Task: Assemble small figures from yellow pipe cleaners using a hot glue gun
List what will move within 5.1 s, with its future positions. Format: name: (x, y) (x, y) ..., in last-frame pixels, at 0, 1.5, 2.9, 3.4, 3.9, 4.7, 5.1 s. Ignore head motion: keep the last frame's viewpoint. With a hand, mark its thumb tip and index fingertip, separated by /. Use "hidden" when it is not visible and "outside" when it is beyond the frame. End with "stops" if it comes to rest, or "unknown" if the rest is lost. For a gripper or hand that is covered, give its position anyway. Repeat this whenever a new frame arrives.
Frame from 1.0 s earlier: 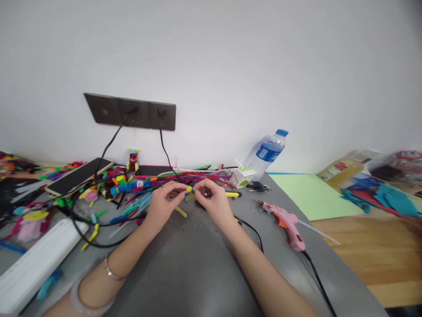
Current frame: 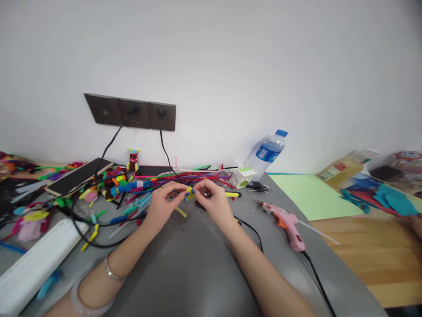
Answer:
left hand: (186, 192)/(188, 191) (186, 190)/(186, 188) (183, 188)/(180, 184) (185, 191)/(182, 187) (185, 191)/(182, 187) (190, 199)/(186, 189) (190, 200)/(185, 191)
right hand: (195, 191)/(194, 193) (201, 185)/(202, 185) (194, 189)/(196, 176) (194, 190)/(196, 175) (192, 192)/(193, 180) (194, 198)/(192, 191) (195, 198)/(193, 192)

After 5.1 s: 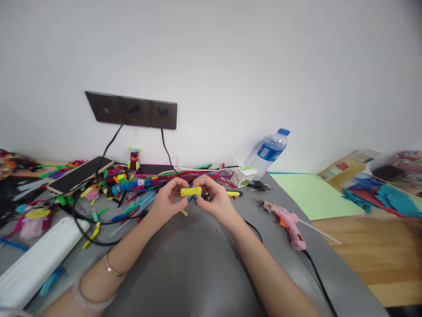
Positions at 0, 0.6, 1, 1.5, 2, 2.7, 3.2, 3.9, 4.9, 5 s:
left hand: (191, 199)/(186, 189) (188, 199)/(185, 193) (185, 198)/(183, 190) (186, 198)/(184, 191) (186, 200)/(185, 193) (188, 198)/(185, 193) (189, 194)/(187, 188) (187, 195)/(188, 189) (187, 189)/(189, 185) (187, 189)/(189, 185)

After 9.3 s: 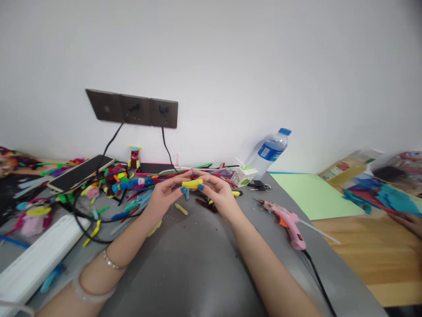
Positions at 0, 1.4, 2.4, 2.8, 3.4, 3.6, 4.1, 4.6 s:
yellow pipe cleaner figure: (192, 183) (191, 186) (195, 188) (193, 193) (188, 186) stops
left hand: (187, 188)/(190, 181) (186, 187)/(185, 189) (192, 196)/(192, 180) (191, 199)/(194, 190) (190, 190)/(187, 186) (190, 191)/(187, 187) (190, 192)/(189, 188) (187, 191)/(189, 184)
right hand: (199, 186)/(197, 183) (198, 188)/(196, 187) (200, 189)/(193, 190) (199, 193)/(194, 200) (193, 190)/(194, 184) (191, 191)/(193, 187) (192, 193)/(193, 190) (193, 190)/(194, 184)

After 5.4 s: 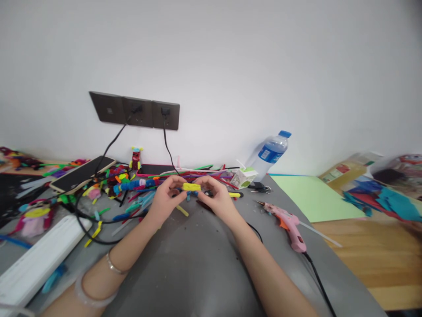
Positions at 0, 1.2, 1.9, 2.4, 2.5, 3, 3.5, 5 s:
yellow pipe cleaner figure: (191, 187) (190, 187) (192, 189) (186, 184) (187, 183) (183, 181) stops
pink hot glue gun: (286, 219) (286, 222) (299, 210) (233, 168) (233, 174) (216, 189) (213, 193) (217, 189)
left hand: (188, 193)/(185, 184) (188, 193)/(188, 187) (189, 195)/(190, 189) (183, 189)/(185, 182) (183, 189)/(184, 182) (179, 186)/(181, 179) stops
right hand: (198, 192)/(195, 186) (270, 213)/(274, 214) (296, 215)/(286, 218) (237, 177)/(232, 185) (230, 184)/(229, 188) (221, 196)/(211, 208) (217, 201)/(208, 214) (221, 199)/(214, 211)

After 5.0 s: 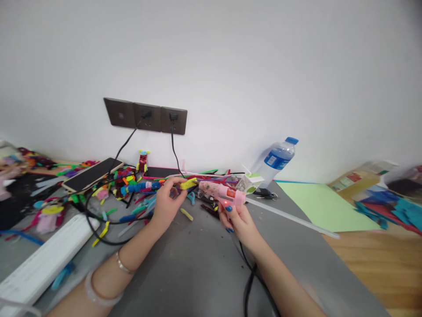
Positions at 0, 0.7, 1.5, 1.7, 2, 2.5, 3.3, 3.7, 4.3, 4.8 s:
yellow pipe cleaner figure: (189, 184) (188, 183) (190, 184) (189, 185) (189, 183) (187, 182) (189, 184) (182, 178) (179, 176) (182, 178)
pink hot glue gun: (224, 194) (228, 191) (223, 198) (224, 199) (225, 197) (227, 193) (304, 217) (293, 223) (289, 226) (289, 226)
left hand: (184, 190)/(186, 183) (183, 189)/(185, 182) (185, 191)/(187, 184) (184, 190)/(187, 184) (183, 190)/(185, 183) (182, 189)/(184, 182) (184, 188)/(187, 181) (179, 183)/(180, 177) (177, 181)/(176, 175) (179, 184)/(180, 176)
right hand: (227, 204)/(219, 216) (230, 202)/(223, 214) (226, 209)/(226, 226) (226, 209)/(227, 226) (226, 207)/(228, 222) (226, 203)/(227, 218) (306, 217)/(292, 218) (295, 231)/(296, 230) (175, 232)/(169, 230) (170, 225)/(171, 228)

